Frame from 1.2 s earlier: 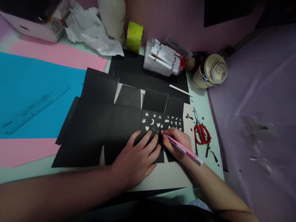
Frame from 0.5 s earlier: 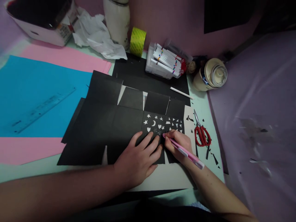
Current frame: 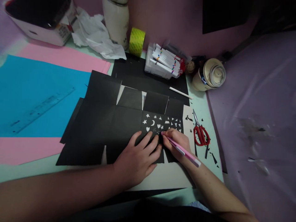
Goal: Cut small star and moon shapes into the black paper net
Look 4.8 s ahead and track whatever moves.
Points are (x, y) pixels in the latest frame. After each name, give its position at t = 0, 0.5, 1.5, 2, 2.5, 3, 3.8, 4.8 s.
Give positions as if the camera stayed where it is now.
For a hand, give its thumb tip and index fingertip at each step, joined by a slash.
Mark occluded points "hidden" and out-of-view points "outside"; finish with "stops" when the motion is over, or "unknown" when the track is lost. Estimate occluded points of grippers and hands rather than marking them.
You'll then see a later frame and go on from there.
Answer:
pink craft knife: (181, 149) (182, 152) (182, 150) (189, 140) (187, 138) (184, 138) (185, 139) (188, 139)
left hand: (157, 164)/(162, 147) (157, 164)/(161, 147) (159, 164)/(161, 145) (155, 156)/(160, 145) (156, 150)/(159, 142) (156, 150)/(160, 142) (157, 153)/(160, 143) (154, 150)/(155, 144)
right hand: (164, 137)/(163, 138) (164, 137)/(164, 140) (164, 137)/(165, 141) (169, 131)/(170, 132) (167, 131)/(169, 133) (165, 132)/(166, 134) (165, 131)/(166, 134) (167, 131)/(169, 132)

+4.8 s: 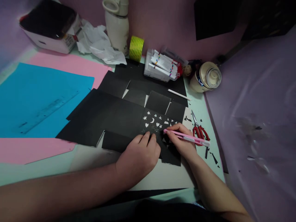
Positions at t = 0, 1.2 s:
pink craft knife: (187, 138) (181, 134)
left hand: (154, 149)/(155, 144) (151, 144)/(153, 137)

